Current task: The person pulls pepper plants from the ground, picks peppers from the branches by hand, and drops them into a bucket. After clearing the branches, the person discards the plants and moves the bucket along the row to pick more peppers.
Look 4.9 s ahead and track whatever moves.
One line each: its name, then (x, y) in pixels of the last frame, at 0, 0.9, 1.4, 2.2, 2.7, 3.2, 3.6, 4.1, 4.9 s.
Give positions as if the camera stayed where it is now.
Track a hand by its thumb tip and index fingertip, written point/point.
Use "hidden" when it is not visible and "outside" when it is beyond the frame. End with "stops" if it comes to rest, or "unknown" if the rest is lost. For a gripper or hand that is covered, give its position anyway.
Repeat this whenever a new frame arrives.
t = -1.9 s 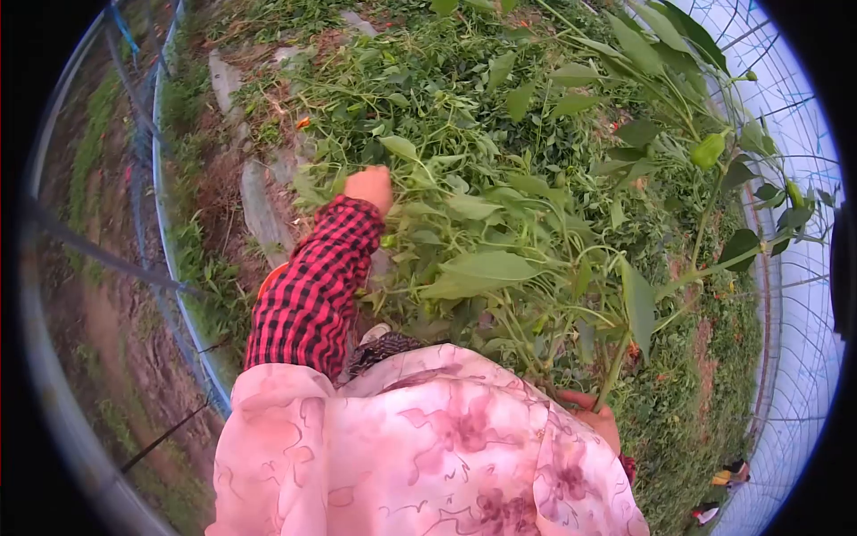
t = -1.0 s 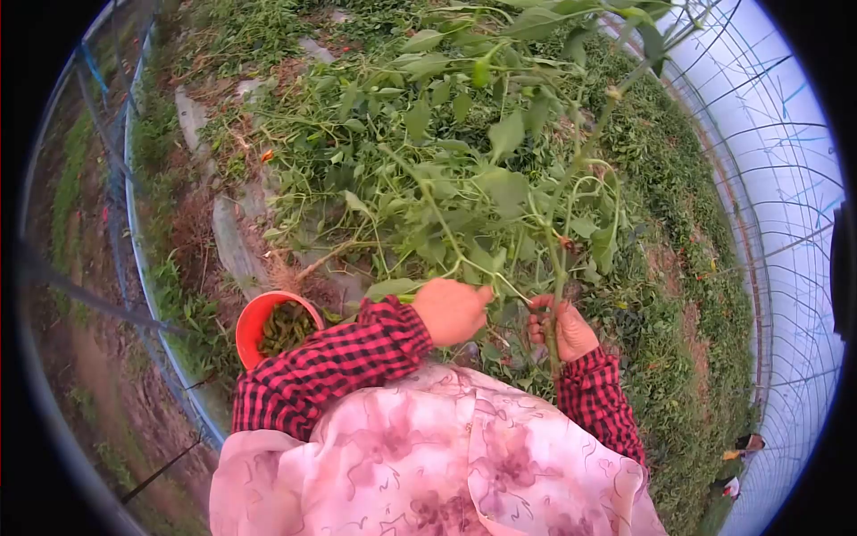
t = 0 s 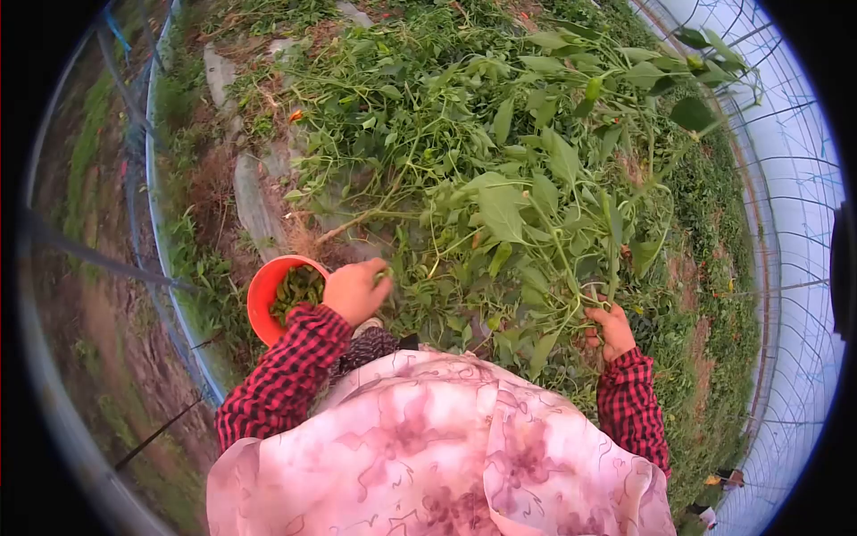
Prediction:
leafy pepper plant: (569, 194) (614, 208) (591, 202) (602, 198) (602, 193) (596, 217) (615, 194) (624, 188) (620, 224)
green pepper: hidden (511, 232) (487, 241) (483, 254) (463, 192) (362, 262) (317, 297) hidden hidden
left hand: (387, 280)/(382, 270) (358, 275)/(358, 274) (436, 242)/(433, 235) (330, 252)/(309, 239) (491, 236)/(487, 208) (394, 213)/(390, 208) (312, 266)/(306, 261) (422, 287)/(428, 255) (513, 301)/(509, 288)
right hand: (591, 311)/(593, 301) (659, 360)/(642, 334) (652, 381)/(637, 354) (636, 380)/(623, 352) (628, 369)/(610, 340) (642, 371)/(628, 343) (683, 343)/(663, 316) (709, 350)/(687, 318) (619, 355)/(618, 320)

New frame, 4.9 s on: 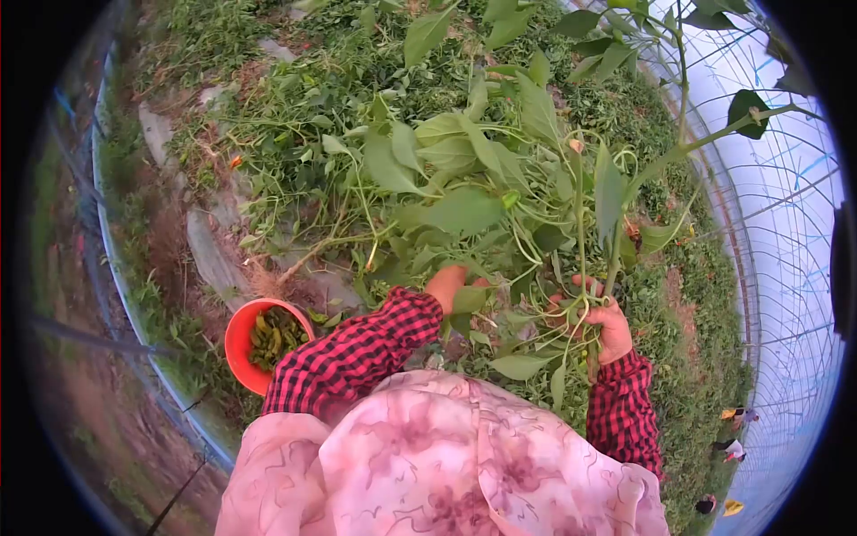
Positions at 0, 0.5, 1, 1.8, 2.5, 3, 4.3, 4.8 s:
orange plastic bucket: (268, 343) (268, 343) (268, 343) (268, 343) (268, 343) (268, 343) (284, 331) (275, 342)
leafy pepper plant: (556, 194) (539, 219) (502, 241) (515, 273) (607, 304) (637, 329) (463, 331) (463, 331)
green pepper: hidden hidden (474, 314) (389, 309) (319, 302) (314, 337) (279, 349) hidden
left hand: (475, 292)/(469, 281) (493, 289)/(482, 290) (541, 328)/(537, 319) (492, 369)/(528, 336) (347, 268)/(366, 244) (333, 307)/(343, 297) (263, 350)/(256, 352) (276, 355)/(266, 356)
right hand: (586, 313)/(577, 282) (586, 318)/(594, 303) (522, 390)/(526, 378) (529, 405)/(536, 397) (597, 414)/(589, 410) (617, 425)/(604, 432) (462, 324)/(460, 320) (462, 297)/(477, 291)

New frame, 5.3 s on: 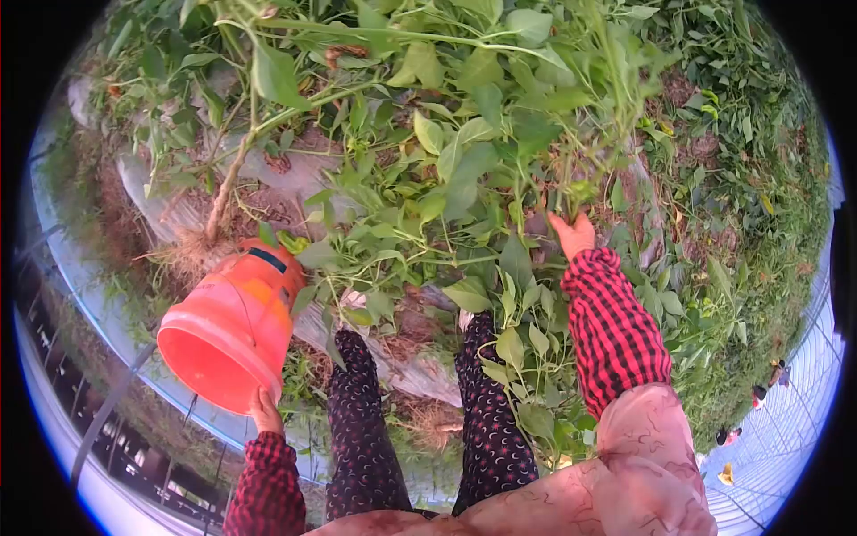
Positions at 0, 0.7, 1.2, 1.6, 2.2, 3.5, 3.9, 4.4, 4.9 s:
orange plastic bucket: (234, 326) (222, 348) (204, 355) (200, 347) (108, 370) (87, 173) stops
leafy pepper plant: (569, 100) hidden (616, 528) hidden hidden hidden hidden hidden hidden
pepper plant with roots: (261, 100) (261, 100) (261, 100) (261, 100) (261, 100) (261, 100) outside outside hidden
left hand: (261, 390)/(260, 384) (256, 413)/(268, 420) (237, 401)/(246, 389) (236, 393)/(238, 381) (124, 418)/(134, 405) (83, 216)/(96, 215) (84, 216)/(99, 218) (83, 220)/(98, 222) (105, 333)/(111, 332)
right hand: (550, 214)/(562, 211) (794, 432)/(777, 449) (603, 514)/(612, 510) (520, 528)/(528, 513) (466, 507)/(472, 493) (226, 141)/(254, 142) (235, 98)/(231, 117) (323, 127)/(342, 131) unknown

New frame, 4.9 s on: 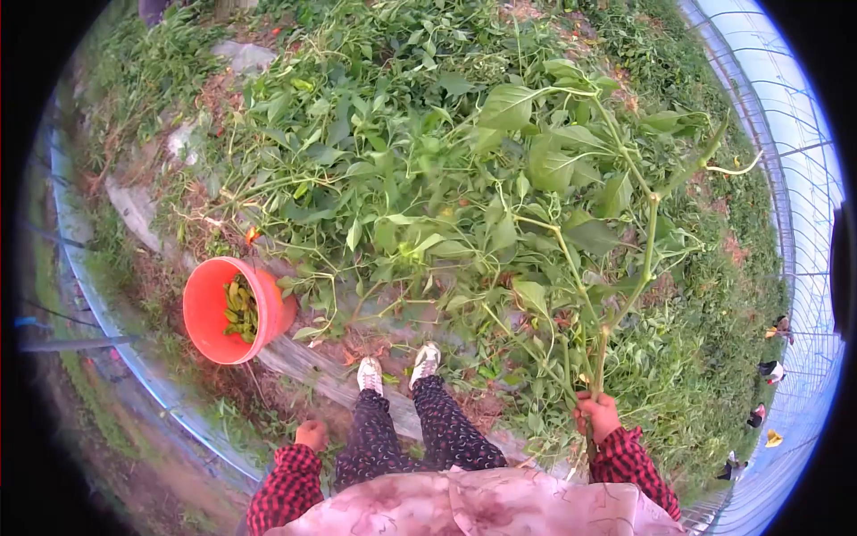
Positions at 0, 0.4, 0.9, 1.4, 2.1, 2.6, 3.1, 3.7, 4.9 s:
pepper plant with roots: (596, 234) (687, 252) (697, 264) (705, 282) (743, 286) (637, 354) (593, 360) stops
left hand: (322, 425)/(324, 425) (343, 396)/(343, 389) (331, 402)/(331, 398) (343, 394)/(343, 387) (345, 400)/(343, 394) (337, 414)/(332, 407) (347, 426)/(343, 417) (358, 395)/(351, 387) (287, 367)/(287, 362)
right hand: (582, 402)/(581, 396) (659, 443)/(655, 433) (677, 467)/(672, 460) (688, 481)/(683, 473) (736, 479)/(728, 477) (587, 464)/(588, 463) (551, 452)/(550, 448) (547, 424)/(543, 423) (438, 210)/(453, 207)

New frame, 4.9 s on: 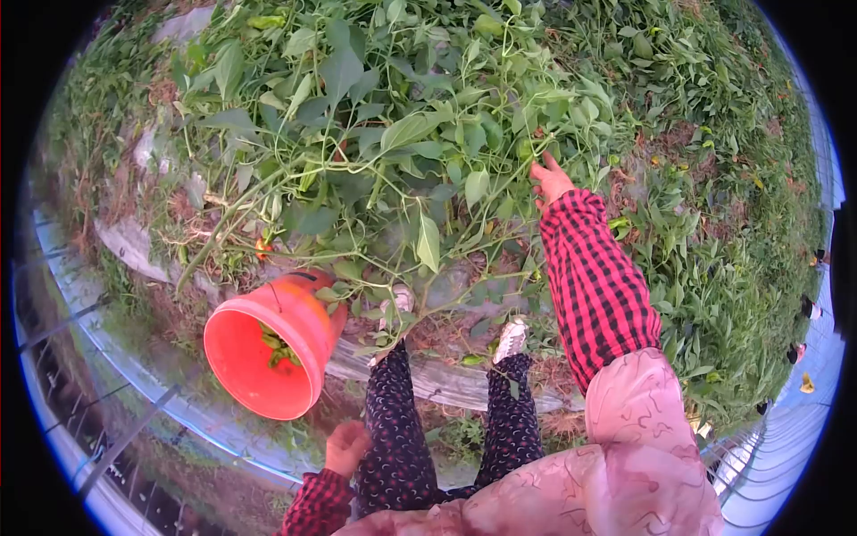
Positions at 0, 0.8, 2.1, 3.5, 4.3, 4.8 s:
forked pepper plant with thick stem: (469, 188) (462, 223) (569, 174) (806, 378) hidden (799, 436)
small green pepper: (526, 150) (592, 262) (620, 371) hidden hidden hidden
left hand: (365, 436)/(361, 426) (427, 332)/(412, 319) (618, 396)/(614, 381) (682, 439)/(491, 162) (259, 122)/(234, 53) (191, 78)/(180, 46)
right hand: (532, 167)/(546, 156) (598, 255)/(592, 251) (616, 337)/(591, 330) unknown

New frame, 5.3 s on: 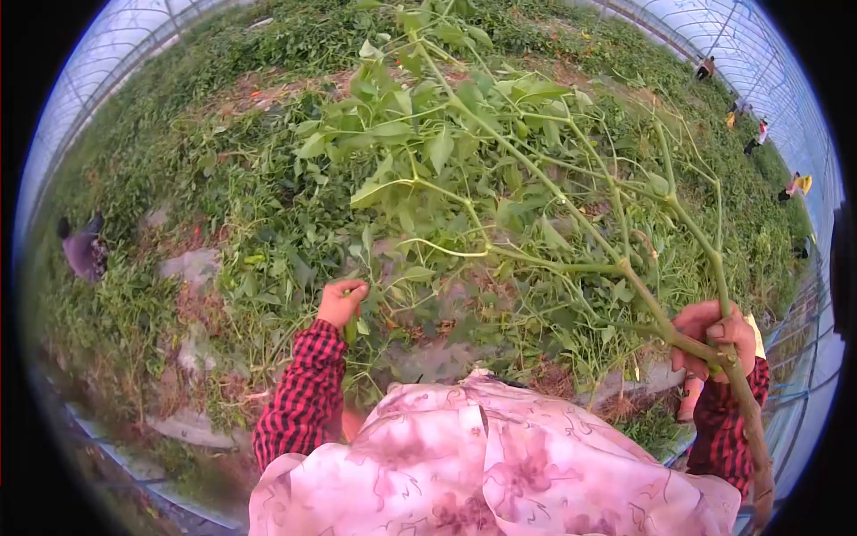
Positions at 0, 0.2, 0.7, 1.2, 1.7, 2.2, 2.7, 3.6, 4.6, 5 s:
forked pepper plant with thick stem: (549, 208) (537, 207) (520, 207) (492, 209) (498, 205) (494, 225) (481, 237) (526, 228) (450, 228) (475, 200)
small green pepper: (723, 356) (728, 355) (741, 362) (738, 396) (736, 420) (718, 390) (700, 369) (707, 341) (718, 315) (754, 281)
handful of long green peppers: (351, 326) (353, 329) (360, 329) hidden hidden hidden hidden (299, 319) (334, 401) (313, 430)
left hand: (363, 285)/(364, 283) (364, 288)/(365, 290) (358, 296)/(362, 287) (361, 258)/(371, 248) (382, 251)/(378, 234) (348, 267)/(354, 243) (312, 262)/(317, 252) (282, 299)/(284, 288) (311, 403)/(316, 402) (308, 428)/(306, 437)
right hand: (717, 331)/(677, 323) (733, 324)/(692, 310) (757, 326)/(706, 315) (757, 379)/(699, 379) (750, 416)/(702, 411) (732, 352)/(683, 350) (705, 331)/(665, 329) (714, 308)/(691, 297) (696, 292)/(711, 265) (745, 220)/(719, 235)

